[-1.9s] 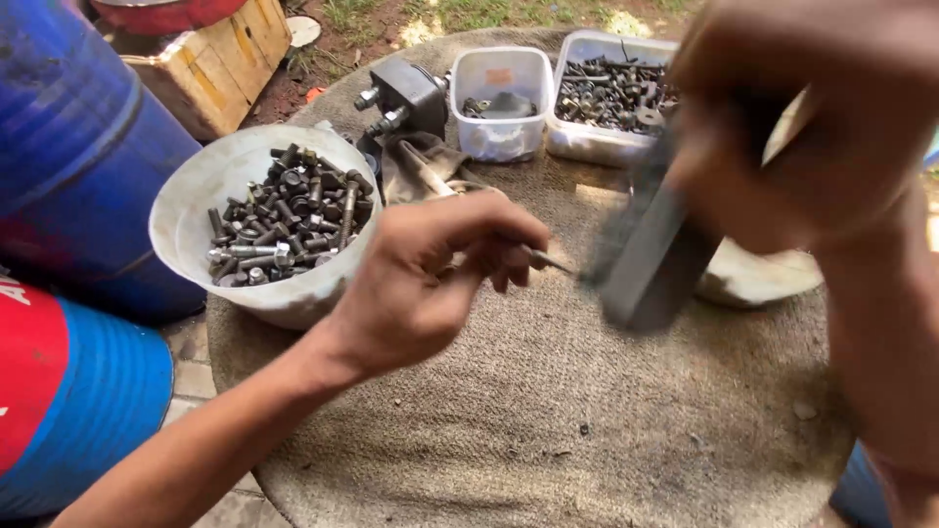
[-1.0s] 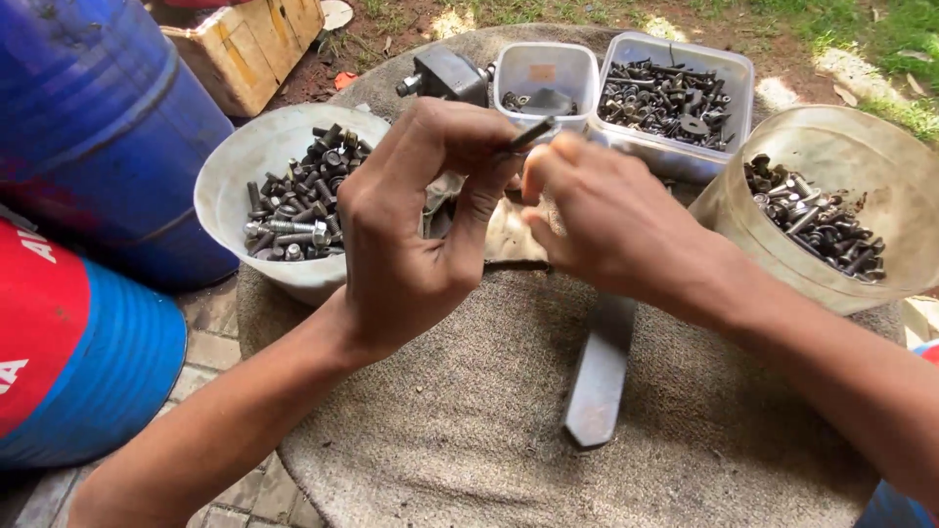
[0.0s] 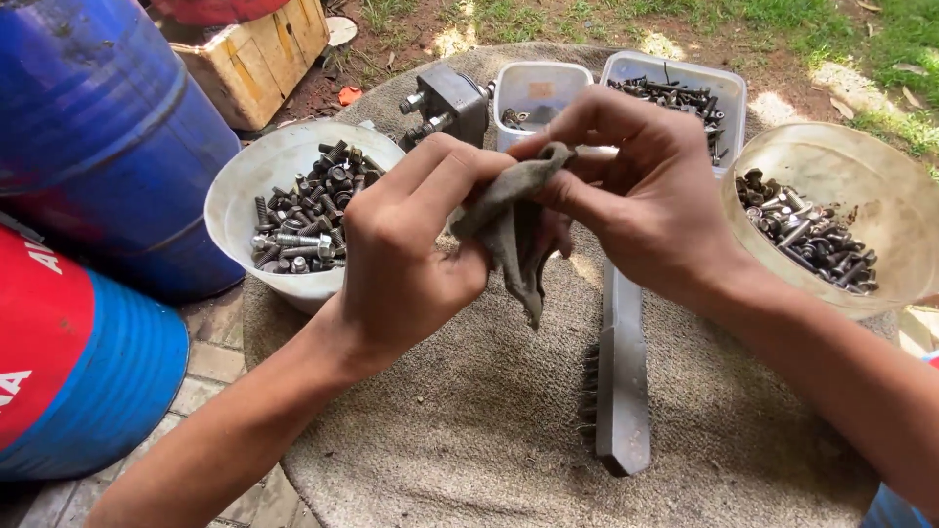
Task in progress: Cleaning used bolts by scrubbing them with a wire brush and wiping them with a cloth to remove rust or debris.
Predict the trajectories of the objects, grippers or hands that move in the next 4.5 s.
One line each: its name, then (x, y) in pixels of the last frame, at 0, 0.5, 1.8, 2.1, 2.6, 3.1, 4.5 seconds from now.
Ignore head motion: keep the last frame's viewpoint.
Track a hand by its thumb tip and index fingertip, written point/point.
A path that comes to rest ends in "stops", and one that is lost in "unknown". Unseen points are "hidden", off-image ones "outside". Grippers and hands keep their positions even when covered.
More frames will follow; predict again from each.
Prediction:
dirty gray-green cloth: (516, 217) (555, 220) (576, 233) (578, 223) (544, 198) (546, 162) (593, 291)
left hand: (503, 204)/(515, 169) (517, 185)/(523, 229) (546, 200)/(516, 194) (543, 215)/(525, 182) (525, 179)/(525, 175) (500, 173)/(493, 157) (675, 238)/(660, 192)
right hand: (524, 177)/(533, 155) (575, 157)/(562, 156) (536, 198)/(528, 180) (538, 182)/(545, 169) (562, 135)/(541, 124) (591, 99)/(579, 91) (559, 358)/(564, 358)

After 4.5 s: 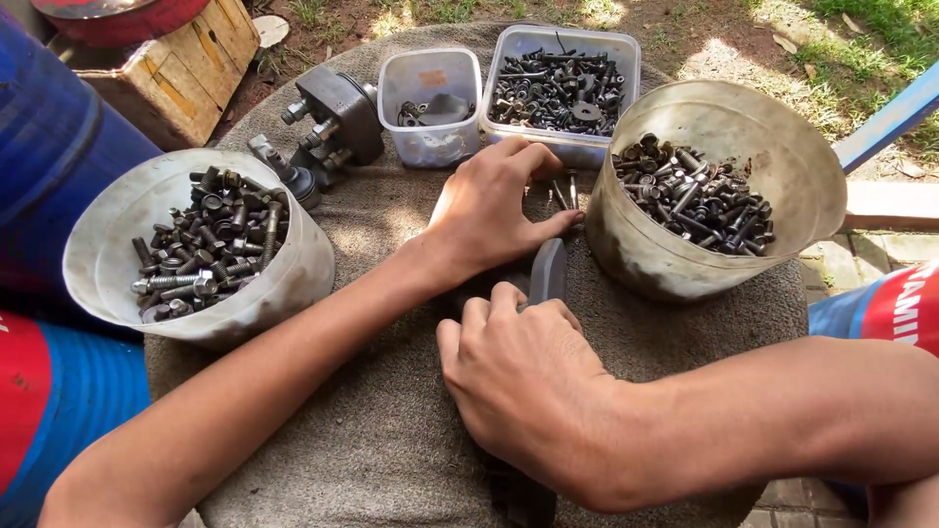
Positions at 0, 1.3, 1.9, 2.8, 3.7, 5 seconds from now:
gray wire brush: (543, 367) (543, 367) (543, 367) (543, 367) (543, 367) (328, 288)
dirty gray-green cloth: (477, 293) (467, 290) (471, 453) stops
long dark bolt: hidden hidden hidden hidden (321, 177) (358, 153)
left hand: (577, 218)/(558, 173) (557, 225)/(562, 179) (671, 141)/(648, 150) (663, 140)/(664, 152) (242, 152)/(246, 139) (378, 222)/(397, 214)
right hand: (470, 359)/(479, 358) (459, 360)/(473, 358) (435, 360)/(444, 341) (385, 407)/(406, 307) (367, 264)/(412, 231) (347, 382)/(354, 308)

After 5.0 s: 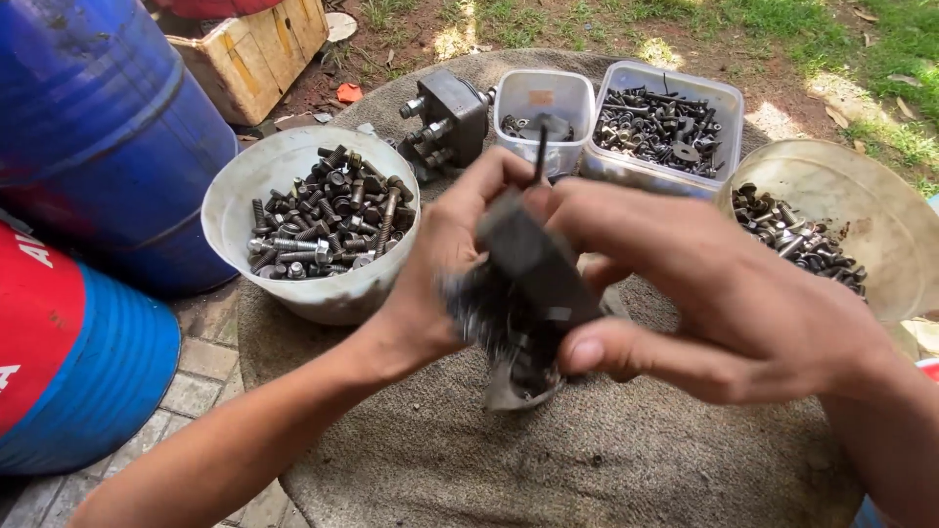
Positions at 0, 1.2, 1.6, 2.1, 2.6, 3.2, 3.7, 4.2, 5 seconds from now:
gray wire brush: (536, 271) (726, 215) (714, 192) (676, 279) (793, 153) (713, 204) (704, 238) (792, 195) (799, 230)
long dark bolt: (541, 154) (559, 201) (596, 229) (620, 261) (646, 295) (608, 253) (606, 254) (604, 254) (600, 282)
left hand: (554, 220)/(553, 216) (586, 255)/(581, 229) (599, 285)/(608, 260) (600, 289)/(625, 280) (617, 322)/(640, 339) (586, 298)/(617, 288) (605, 305)/(598, 289) (597, 290)/(586, 280) (567, 273)/(596, 273)
right hand: (573, 359)/(538, 294) (796, 125)/(692, 157) (740, 146)/(731, 149) (715, 233)/(706, 235) (827, 93)/(854, 128) (759, 149)/(766, 158) (709, 200)/(750, 222) (838, 148)/(843, 170) (784, 139)/(820, 164)

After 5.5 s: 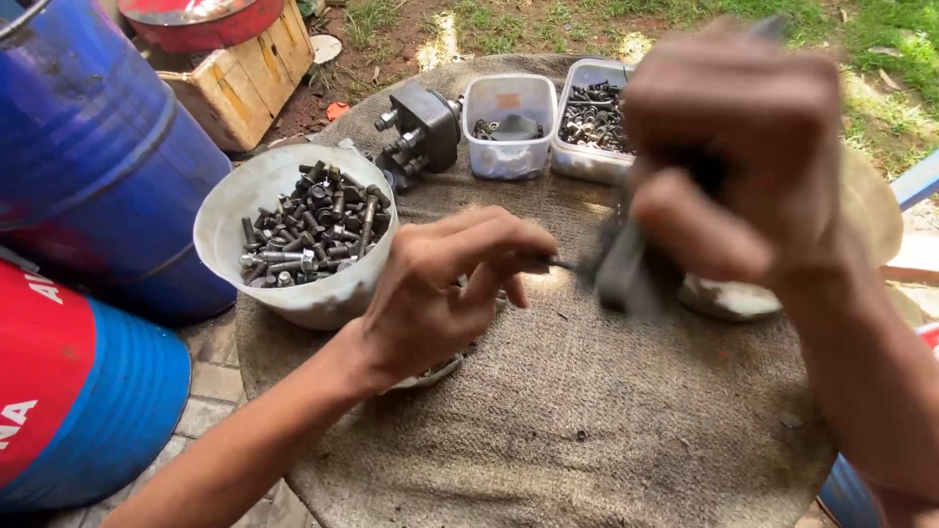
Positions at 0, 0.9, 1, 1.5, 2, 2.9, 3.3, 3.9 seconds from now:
gray wire brush: (668, 213) (652, 229) (667, 211) (664, 246) (671, 205) (660, 230) (692, 184) (653, 281)
long dark bolt: (555, 263) (525, 213) (531, 226) (549, 265) (547, 271) (556, 289) (571, 300) (527, 231)
left hand: (523, 254)/(554, 249) (502, 219)/(500, 192) (502, 223)/(507, 205) (503, 260)/(536, 247) (509, 259)/(533, 257) (532, 269)/(551, 275) (524, 267)/(532, 277) (511, 233)/(509, 209)
right hand: (649, 179)/(700, 188) (570, 227)/(591, 230) (592, 201)/(639, 210) (614, 190)/(678, 222) (637, 166)/(689, 199) (619, 205)/(663, 232) (665, 106)/(705, 153) (551, 256)/(617, 271)

